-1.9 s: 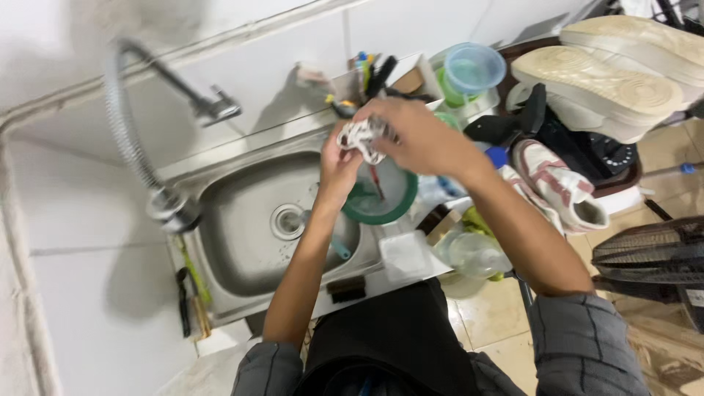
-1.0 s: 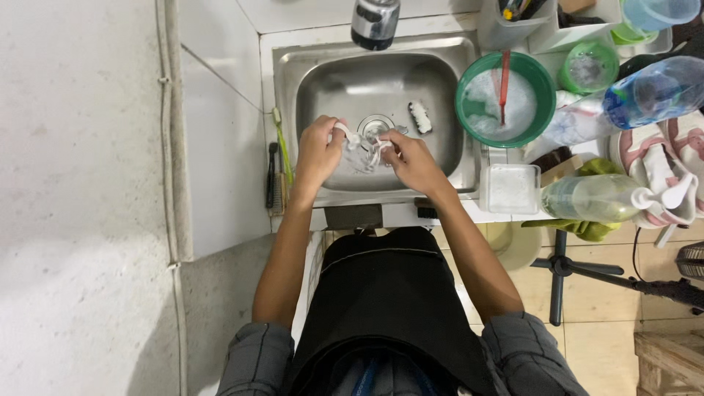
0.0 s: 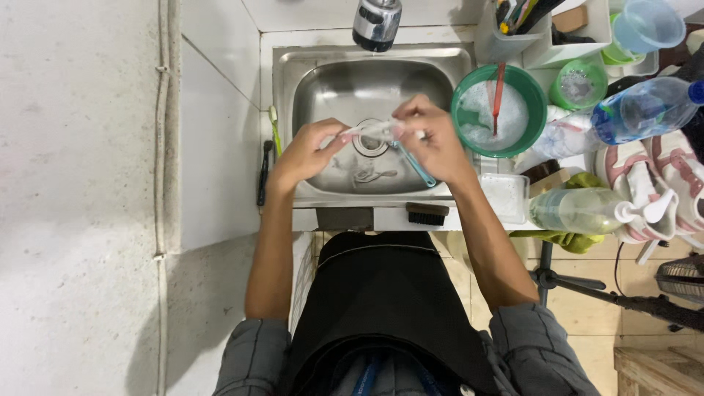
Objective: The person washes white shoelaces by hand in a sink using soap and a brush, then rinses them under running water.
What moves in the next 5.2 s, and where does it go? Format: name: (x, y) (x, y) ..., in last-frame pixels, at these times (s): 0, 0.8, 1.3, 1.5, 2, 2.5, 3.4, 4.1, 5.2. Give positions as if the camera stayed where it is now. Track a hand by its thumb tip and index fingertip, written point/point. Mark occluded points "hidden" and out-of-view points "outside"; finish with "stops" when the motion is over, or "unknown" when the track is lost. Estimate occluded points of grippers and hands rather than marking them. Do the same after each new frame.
white shoelaces: (372, 131) (384, 122) (362, 131) (370, 126) (358, 145) (359, 142) (359, 144) (369, 132) (352, 129)
left hand: (348, 139)/(352, 145) (328, 137)/(323, 143) (359, 132)/(350, 136) (333, 135)/(329, 143) (356, 151)/(357, 149) (348, 155)/(347, 145) (358, 145)/(356, 115) (340, 132)/(337, 147) (339, 117)/(333, 136)
right hand: (393, 131)/(395, 139) (448, 105)/(445, 116) (363, 131)/(359, 121) (405, 126)/(402, 122) (371, 156)/(361, 136) (373, 126)/(369, 126) (361, 136)/(360, 134) (396, 131)/(398, 140) (367, 127)/(364, 128)

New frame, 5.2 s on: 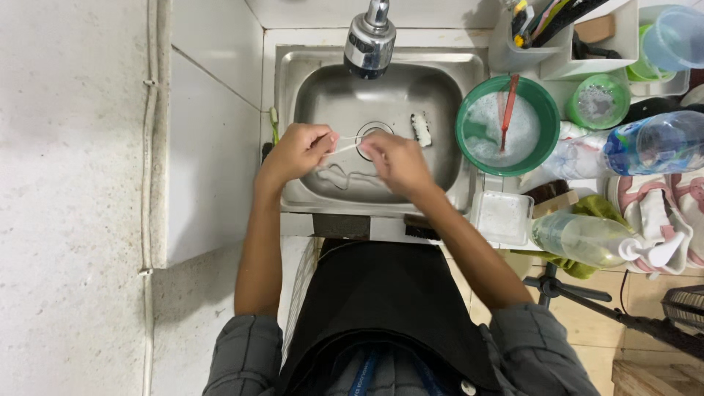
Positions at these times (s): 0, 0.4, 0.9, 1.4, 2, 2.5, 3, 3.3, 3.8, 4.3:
white shoelaces: (348, 147) (374, 143) (355, 154) (363, 131) (375, 164) (358, 165) (360, 168) (364, 163) (367, 160) (362, 163)
left hand: (334, 136)/(327, 155) (304, 147)/(301, 166) (342, 151)/(347, 162) (269, 130)/(278, 148) (320, 156)/(325, 156) (354, 159)/(349, 174) (351, 163)/(353, 168) (364, 170)/(361, 154) (372, 167)/(369, 155) (341, 162)/(342, 160)
right hand: (364, 146)/(361, 145) (449, 129)/(450, 130) (351, 165)/(349, 150) (442, 123)/(441, 139) (450, 164)/(444, 162) (357, 164)/(356, 161) (371, 163)/(369, 157) (368, 160)/(365, 160) (367, 157)/(367, 159) (384, 157)/(390, 169)

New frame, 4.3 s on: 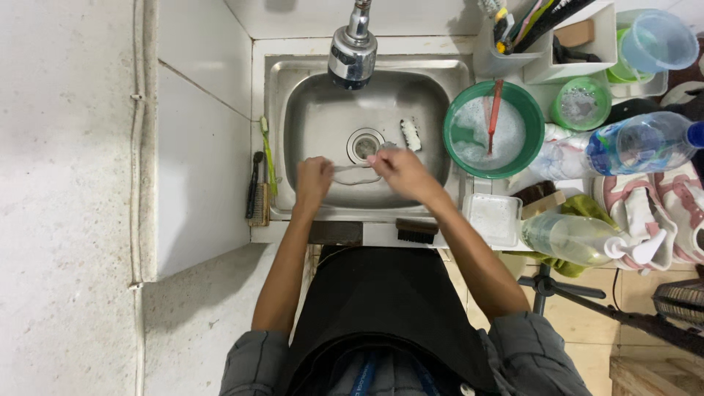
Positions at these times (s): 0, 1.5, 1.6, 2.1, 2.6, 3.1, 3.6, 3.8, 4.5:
white shoelaces: (352, 168) (384, 140) (387, 139) (389, 140) (374, 151) (356, 149) (381, 137) (361, 172) (425, 169)
teal-handled scrub brush: (396, 154) (396, 154) (396, 154) (396, 154) (396, 154) (396, 154) (396, 154) (398, 146) (543, 121)
left hand: (331, 167)/(333, 165) (320, 149)/(315, 166) (318, 148)/(310, 166) (318, 151)/(315, 166) (379, 146)/(371, 157) (383, 170)/(371, 129) (368, 158)/(364, 177) (368, 172)/(361, 189) (431, 178)/(422, 174)
right hand: (372, 162)/(378, 174) (439, 126)/(454, 136) (446, 122)/(463, 136) (452, 126)/(466, 135) (357, 167)/(355, 156) (356, 135)/(357, 147) (403, 106)/(394, 121) (394, 166)/(398, 143) (475, 141)/(473, 125)

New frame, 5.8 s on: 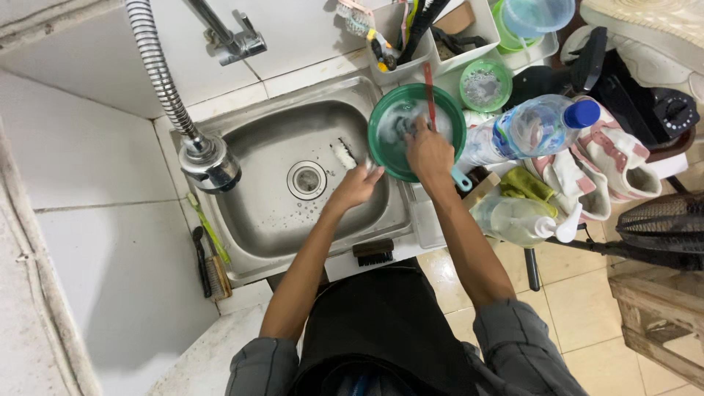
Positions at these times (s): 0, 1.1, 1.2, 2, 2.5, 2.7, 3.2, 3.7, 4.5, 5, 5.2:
white shoelaces: (368, 167) (255, 193) (252, 204) (253, 204) (269, 193) (257, 199) (262, 192) (263, 198) (242, 202) (259, 193) (264, 194)
teal-handled scrub brush: (433, 154) (278, 165) (288, 191) (272, 194) (281, 143) (282, 192) (287, 141) (294, 180) (274, 191) (285, 200) (285, 165)
left hand: (383, 168)/(374, 177) (260, 221)/(269, 227) (264, 221)/(271, 226) (266, 226)/(270, 232) (269, 225)/(272, 229) (263, 222)/(268, 225) (264, 222)/(273, 230) (268, 225)/(274, 230) (248, 205)/(259, 211) (270, 222)/(274, 225) (271, 225)/(273, 231)
right hand: (406, 136)/(416, 123) (260, 171)/(258, 163) (271, 190)/(271, 184) (249, 180)/(256, 174) (263, 153)/(261, 143) (257, 204)/(257, 196) (264, 152)/(271, 142) (275, 188)/(278, 183) (252, 208)/(255, 192) (256, 209)/(252, 204) (262, 172)/(265, 170)

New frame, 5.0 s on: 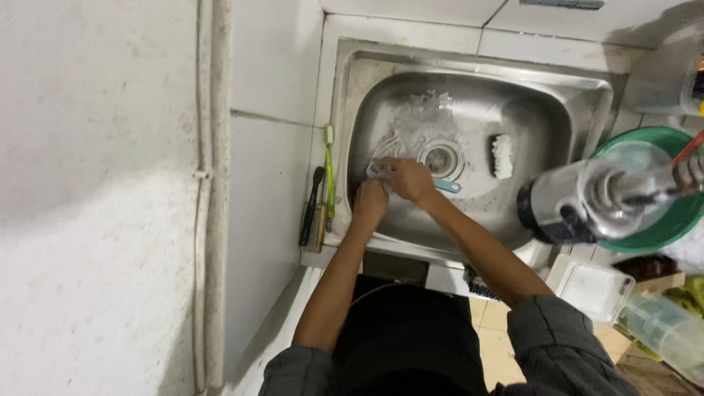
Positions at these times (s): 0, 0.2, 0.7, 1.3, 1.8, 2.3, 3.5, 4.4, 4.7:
white shoelaces: (384, 152) (388, 156) (383, 157) (391, 161) (380, 166) (397, 145) (390, 166) (384, 178) (410, 179)
teal-handled scrub brush: (416, 178) (439, 141) (426, 152) (457, 122) (417, 167) (438, 125) (436, 160) (407, 178) (434, 197)
left hand: (382, 190)/(382, 193) (381, 193)/(379, 200) (378, 192)/(378, 197) (383, 197)/(383, 206) (382, 194)/(383, 201) (402, 147)/(398, 156) (382, 190)/(383, 198) (393, 198)/(389, 189) (417, 170)/(406, 168)
right hand: (381, 172)/(376, 164) (408, 137)/(409, 133) (405, 151)/(409, 146) (417, 119)/(420, 106) (392, 169)/(397, 167) (427, 121)/(432, 108) (413, 158)/(413, 151) (383, 181)/(403, 192) (411, 171)/(412, 191)

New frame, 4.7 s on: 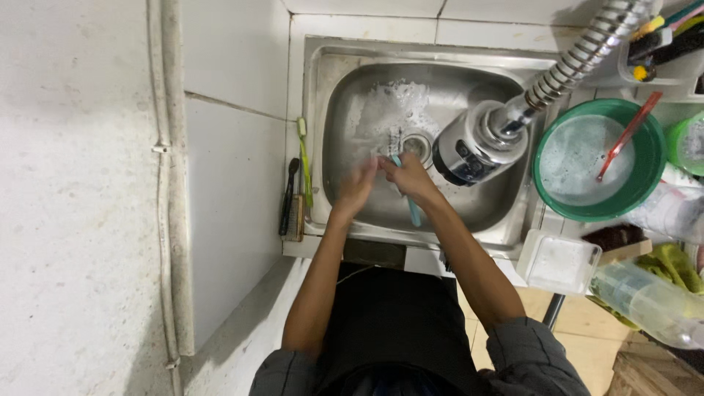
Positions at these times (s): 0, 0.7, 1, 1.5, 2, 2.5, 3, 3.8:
white shoelaces: (380, 163) (368, 133) (370, 153) (377, 153) (375, 144) (374, 140) (360, 170) (370, 161)
teal-handled scrub brush: (404, 179) (388, 174) (424, 121) (432, 110) (424, 122) (413, 134) (372, 173) (425, 106)
left hand: (381, 151)/(376, 154) (365, 183)/(367, 185) (367, 199)/(366, 205) (369, 196)/(369, 201) (366, 198)/(365, 204) (370, 184)/(373, 196) (357, 180)/(367, 179) (372, 207)/(370, 213)
right hand: (380, 156)/(383, 175) (361, 163)/(358, 156) (386, 109)/(395, 110) (394, 104)/(404, 93) (390, 114)/(396, 103) (389, 111)/(400, 114) (359, 151)/(359, 158) (393, 106)/(393, 97)

